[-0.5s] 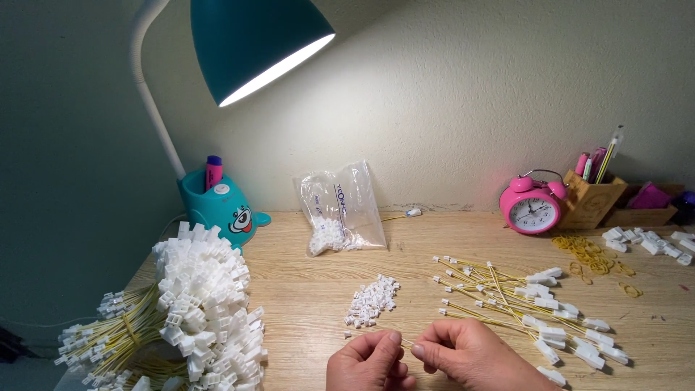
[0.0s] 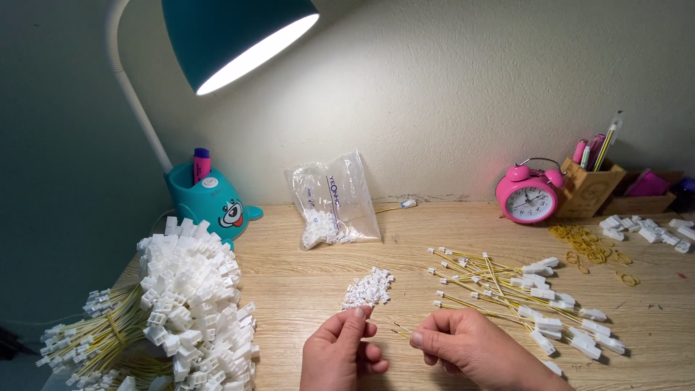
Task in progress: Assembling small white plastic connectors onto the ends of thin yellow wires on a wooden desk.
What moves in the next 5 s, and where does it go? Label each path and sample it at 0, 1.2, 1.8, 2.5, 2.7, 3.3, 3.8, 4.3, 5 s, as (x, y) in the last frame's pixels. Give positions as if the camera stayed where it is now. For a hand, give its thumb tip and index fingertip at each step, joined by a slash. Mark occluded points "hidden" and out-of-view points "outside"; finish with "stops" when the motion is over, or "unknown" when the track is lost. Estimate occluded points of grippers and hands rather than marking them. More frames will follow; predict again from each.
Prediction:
small white plastic connector: hidden hidden (363, 316) (370, 314) (373, 313) (380, 322) (381, 319) (388, 326) (386, 326)
left hand: (363, 309)/(372, 312) (374, 316)/(377, 317) (359, 318)/(359, 311) (370, 312)/(370, 309) (371, 314)/(370, 310) (380, 321)/(382, 309) (378, 320)/(382, 313) (387, 333)/(386, 318) (384, 321)/(386, 317)

